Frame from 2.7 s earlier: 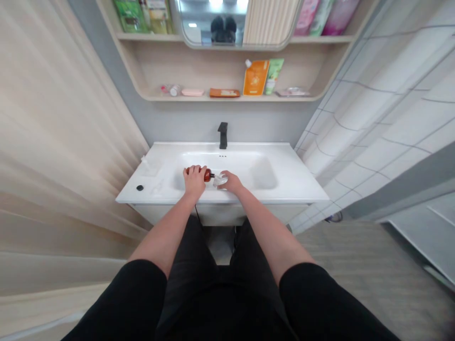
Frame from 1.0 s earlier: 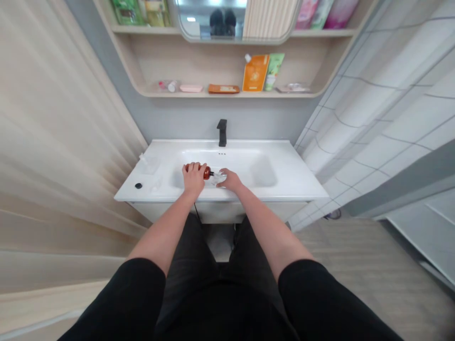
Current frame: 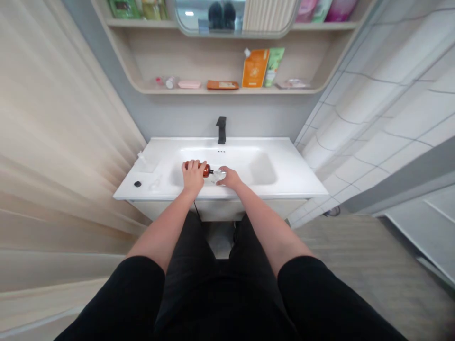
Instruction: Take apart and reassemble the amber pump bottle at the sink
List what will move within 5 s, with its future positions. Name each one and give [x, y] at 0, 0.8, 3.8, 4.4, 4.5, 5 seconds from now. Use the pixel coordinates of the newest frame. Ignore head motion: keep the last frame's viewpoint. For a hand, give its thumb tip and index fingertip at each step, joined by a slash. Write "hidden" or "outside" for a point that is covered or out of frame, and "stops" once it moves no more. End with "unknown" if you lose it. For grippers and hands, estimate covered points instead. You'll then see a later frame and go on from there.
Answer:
amber bottle: [198, 170] [200, 170] [159, 156] stops
white pump head with tube: [154, 183] [154, 183] [154, 183] [154, 183] [152, 183] [194, 165]
left hand: [201, 173]/[207, 163] [201, 173]/[205, 163] [141, 177]/[137, 177] [146, 182]/[143, 176] [155, 184]/[151, 180] [197, 168]/[194, 164]

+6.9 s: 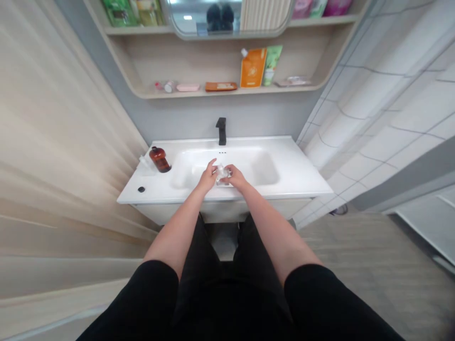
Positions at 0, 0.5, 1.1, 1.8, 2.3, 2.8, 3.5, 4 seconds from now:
clear plastic bottle: [223, 176] [223, 176] [223, 177] [243, 160] [308, 168] [301, 167] stops
clear plastic bottle: [149, 168] [149, 168] [149, 168] [149, 168] [149, 168] [149, 168] [147, 165] [132, 169]
white pump head with tube: [220, 170] [219, 169] [218, 171] [244, 155] [315, 160] [309, 159] stops
white pump head with tube: [142, 159] [142, 159] [142, 159] [142, 159] [142, 159] [142, 159] [141, 159] [128, 164]
left hand: [222, 171]/[217, 159] [222, 172]/[216, 159] [222, 172]/[222, 170] [216, 167]/[216, 162] [219, 169]/[221, 168] [219, 166]/[220, 166] [151, 161]/[141, 157] [139, 164]/[126, 156]
right hand: [220, 181]/[225, 171] [220, 181]/[225, 171] [219, 182]/[223, 171] [240, 164]/[248, 157] [299, 165]/[316, 165] [285, 160]/[296, 153] [237, 168]/[240, 165] [232, 174]/[234, 172]

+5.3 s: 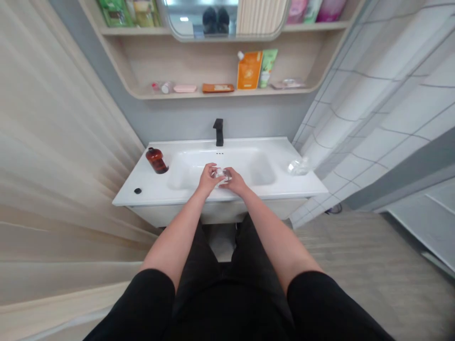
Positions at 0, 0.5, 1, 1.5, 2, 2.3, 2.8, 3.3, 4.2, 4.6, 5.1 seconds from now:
amber bottle: [157, 161] [157, 161] [157, 161] [157, 161] [157, 161] [157, 161] [156, 159] [201, 167] [207, 171] stops
white pump head with tube: [217, 172] [215, 173] [214, 173] [164, 181] [153, 183] [147, 185] [149, 186] stops
left hand: [226, 178]/[216, 164] [224, 177]/[215, 164] [222, 173]/[218, 168] [171, 181]/[164, 178] [154, 191]/[151, 190] [151, 179]/[148, 180] [168, 160]/[152, 157] [208, 167]/[199, 160] [213, 177]/[207, 163] [211, 176]/[210, 164] [209, 176]/[211, 164]

